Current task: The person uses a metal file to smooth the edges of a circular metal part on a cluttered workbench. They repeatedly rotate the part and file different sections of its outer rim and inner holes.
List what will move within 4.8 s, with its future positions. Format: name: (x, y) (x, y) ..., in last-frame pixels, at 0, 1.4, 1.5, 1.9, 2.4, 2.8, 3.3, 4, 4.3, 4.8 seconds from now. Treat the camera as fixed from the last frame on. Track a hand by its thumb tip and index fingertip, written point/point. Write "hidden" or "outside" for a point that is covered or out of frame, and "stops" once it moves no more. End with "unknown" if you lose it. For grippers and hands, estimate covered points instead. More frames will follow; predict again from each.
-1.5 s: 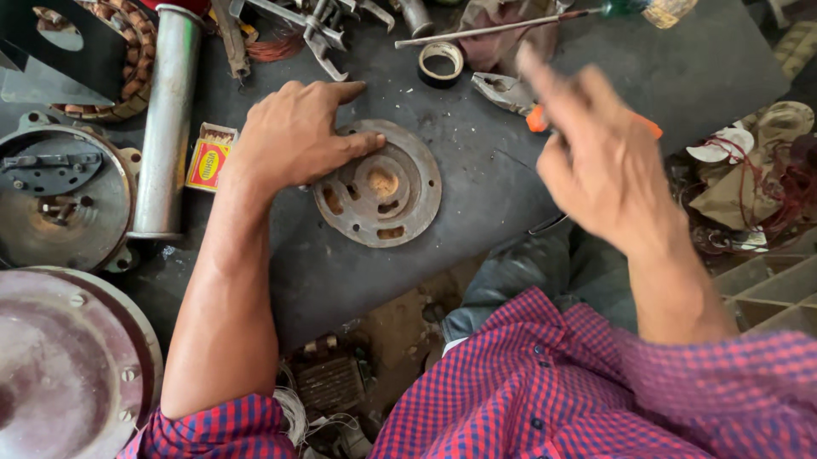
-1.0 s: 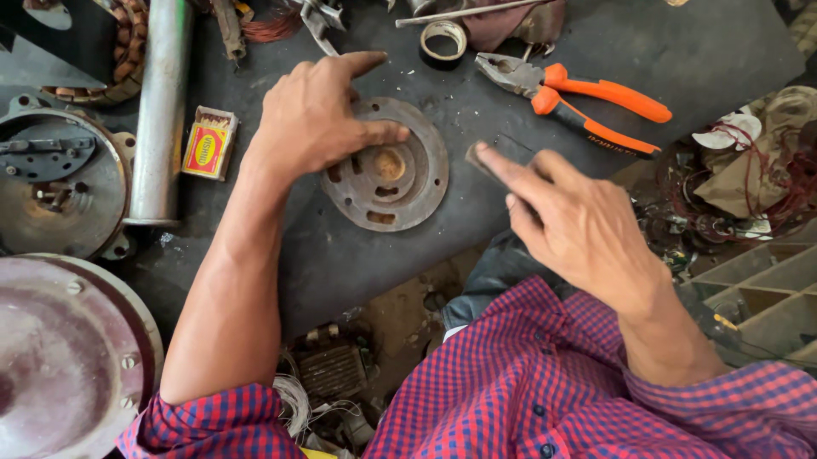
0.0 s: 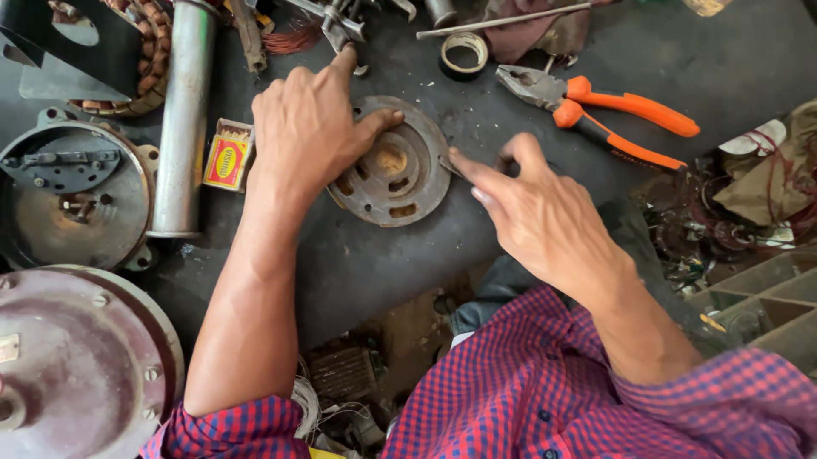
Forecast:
flat metal file: (453, 166) (452, 164) (449, 166) (445, 162) (450, 166) (445, 159) (449, 158) (453, 159) (448, 148) (442, 142)
right hand: (478, 190)/(454, 152) (479, 191)/(454, 150) (477, 191)/(452, 150) (476, 193)/(452, 156) (478, 189)/(455, 150) (477, 189)/(457, 150) (474, 180)/(453, 142) (472, 176)/(448, 139) (466, 162)/(438, 124) (475, 170)/(445, 131)

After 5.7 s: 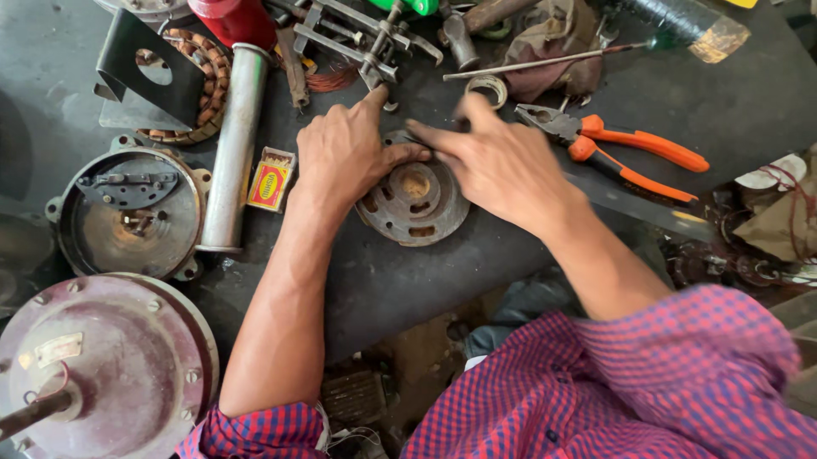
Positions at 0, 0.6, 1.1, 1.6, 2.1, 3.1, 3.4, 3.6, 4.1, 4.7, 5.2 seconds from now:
flat metal file: (415, 140) (494, 184) (468, 203) (469, 206) (476, 213) (465, 187) (455, 167) (445, 159) (439, 138) (491, 162) (450, 151)
left hand: (430, 157)/(378, 87) (430, 146)/(381, 90) (427, 154)/(386, 90) (427, 150)/(389, 91) (427, 152)/(392, 91) (425, 149)/(386, 85) (421, 147)/(389, 87) (420, 146)/(390, 85) (420, 148)/(388, 86) (429, 142)/(371, 93) (391, 114)/(379, 93)
right hand: (447, 158)/(418, 127) (511, 213)/(494, 170) (492, 231)/(472, 190) (491, 227)/(475, 191) (496, 230)/(482, 194) (475, 196)/(459, 160) (474, 188)/(457, 152) (471, 183)/(453, 150) (460, 159)/(443, 125) (504, 191)/(492, 145) (461, 166)/(445, 121)

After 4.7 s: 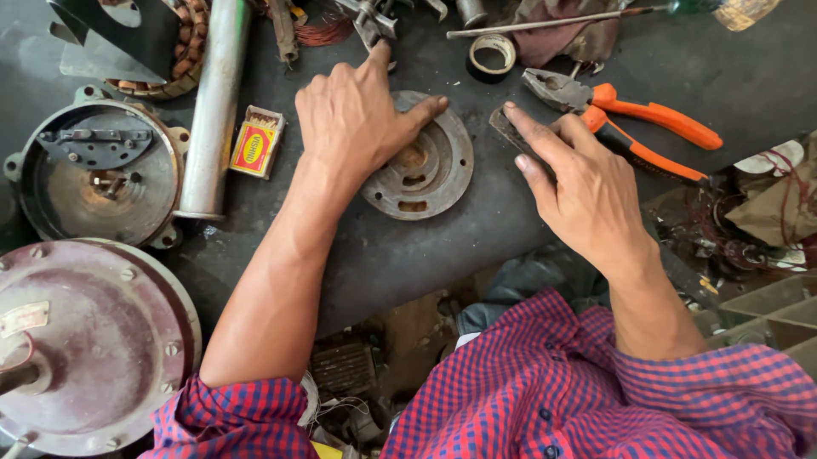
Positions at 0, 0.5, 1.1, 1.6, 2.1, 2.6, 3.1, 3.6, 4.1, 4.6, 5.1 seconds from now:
circular slotted metal plate: (412, 156) (418, 162) (420, 157) (447, 171) (462, 194) (463, 195) (473, 199) (484, 200) (481, 196) stops
flat metal file: (508, 129) (465, 114) (483, 105) (531, 162) (536, 173) (541, 182) (567, 210) (607, 195) (547, 215) (544, 219) (540, 210)
left hand: (439, 105)/(378, 47) (399, 72)/(386, 47) (401, 22)/(403, 60) (421, 38)/(427, 66) (460, 101)/(439, 59) (447, 192)/(456, 70) (468, 184)/(482, 69) (477, 181)/(492, 71) (489, 155)/(487, 70) (489, 152)/(485, 82) (491, 151)/(489, 86)
right hand: (520, 161)/(511, 110) (476, 131)/(462, 79) (475, 110)/(473, 96) (508, 177)/(517, 143) (541, 191)/(542, 162) (537, 197)/(543, 159) (580, 236)/(578, 183) (614, 248)/(622, 189) (560, 255)/(553, 205) (558, 251)/(543, 202) (558, 250)/(546, 203)

